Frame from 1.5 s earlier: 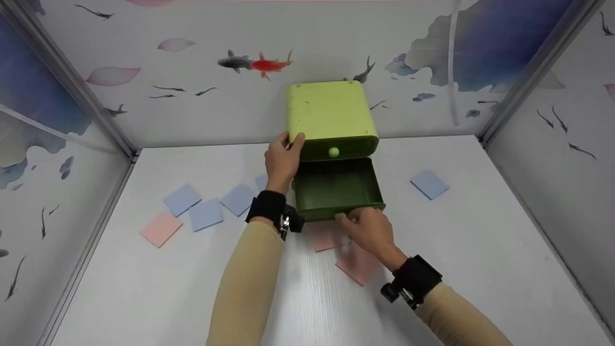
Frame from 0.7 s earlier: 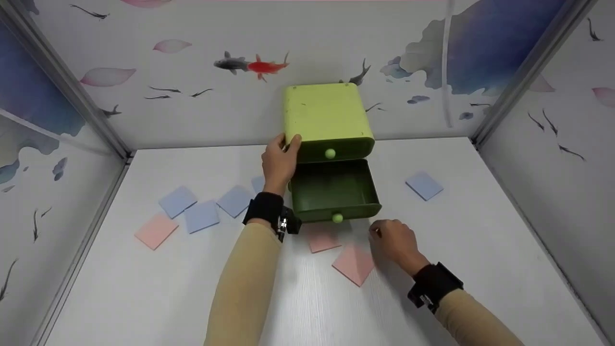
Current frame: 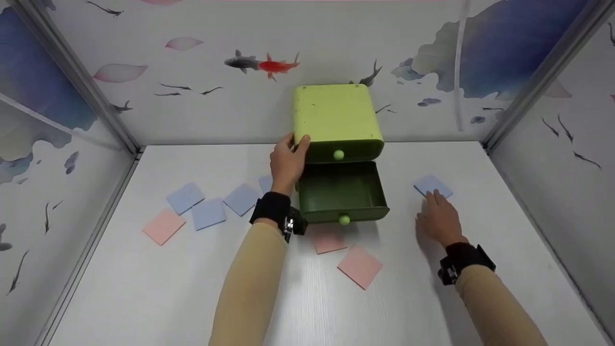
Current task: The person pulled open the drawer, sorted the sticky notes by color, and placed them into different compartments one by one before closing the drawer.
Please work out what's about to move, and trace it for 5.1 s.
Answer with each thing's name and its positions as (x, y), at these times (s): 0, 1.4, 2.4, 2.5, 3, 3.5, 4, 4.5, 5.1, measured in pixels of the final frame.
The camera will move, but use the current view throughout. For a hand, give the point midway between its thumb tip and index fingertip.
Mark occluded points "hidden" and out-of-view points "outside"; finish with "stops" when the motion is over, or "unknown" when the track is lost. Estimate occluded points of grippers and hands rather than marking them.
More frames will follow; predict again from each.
blue sticky note pad: (432, 186) (421, 196) (418, 203) (417, 204) (414, 203) (408, 189) (407, 176) (378, 175) (364, 194)
right hand: (427, 205) (425, 206) (426, 201) (426, 200) (425, 193) (418, 177) (419, 162) (385, 162) (362, 184)

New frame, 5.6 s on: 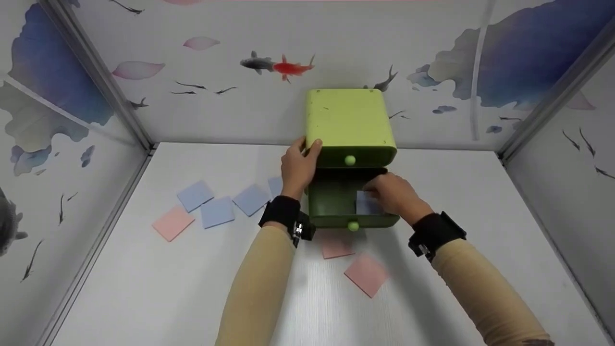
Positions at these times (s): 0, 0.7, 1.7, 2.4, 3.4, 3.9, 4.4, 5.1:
blue sticky note pad: (275, 185) (275, 185) (275, 185) (275, 185) (275, 185) (275, 185) (301, 169) (298, 175)
left hand: (316, 140) (317, 140) (316, 138) (311, 145) (293, 187) (290, 185) (289, 188) (283, 183)
right hand: (371, 195) (370, 191) (402, 166) (399, 152) stops

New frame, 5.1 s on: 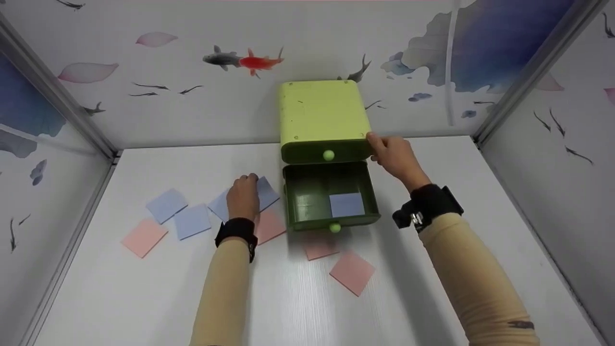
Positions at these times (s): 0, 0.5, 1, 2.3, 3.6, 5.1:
blue sticky note pad: (265, 193) (258, 193) (250, 187) (299, 192) (314, 204) (310, 203)
left hand: (260, 185) (257, 182) (251, 177) (297, 179) (316, 190) (312, 188)

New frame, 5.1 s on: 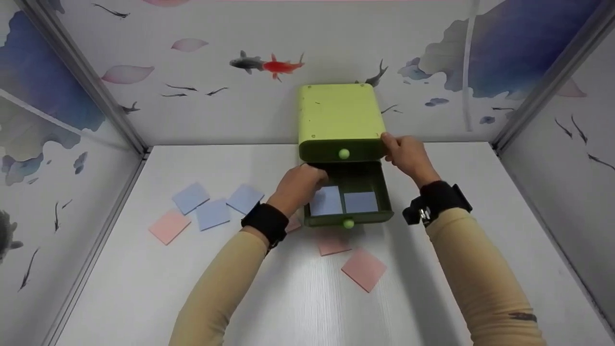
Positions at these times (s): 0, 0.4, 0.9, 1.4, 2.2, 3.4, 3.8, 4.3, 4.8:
blue sticky note pad: (245, 199) (245, 199) (245, 199) (245, 199) (255, 196) (256, 200) (254, 194) (258, 181) (283, 169)
left hand: (327, 185) (307, 182) (270, 186) (259, 193) (257, 197) (256, 188) (258, 183) (260, 171) (285, 160)

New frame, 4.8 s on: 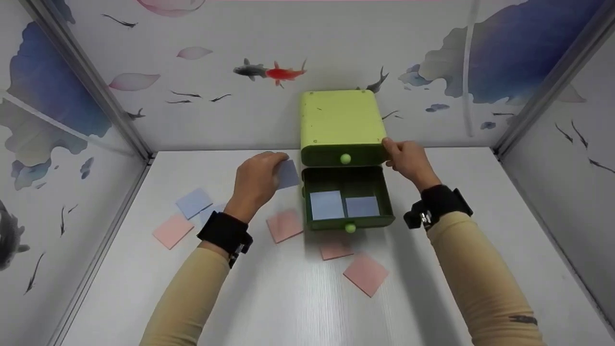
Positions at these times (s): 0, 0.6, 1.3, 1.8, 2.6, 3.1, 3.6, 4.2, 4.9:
blue sticky note pad: (285, 174) (322, 183) (329, 203) stops
left hand: (288, 165) (325, 173) (336, 189) (336, 191) (334, 189) (329, 192) (292, 192) (243, 201) (231, 212)

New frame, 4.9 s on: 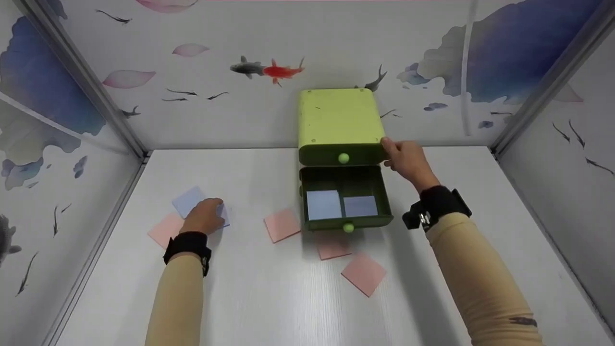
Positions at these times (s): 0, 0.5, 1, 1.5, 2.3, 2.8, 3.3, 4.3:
blue sticky note pad: (220, 217) (224, 221) (227, 224) (228, 224) (231, 222) (240, 216) (258, 206) (296, 197)

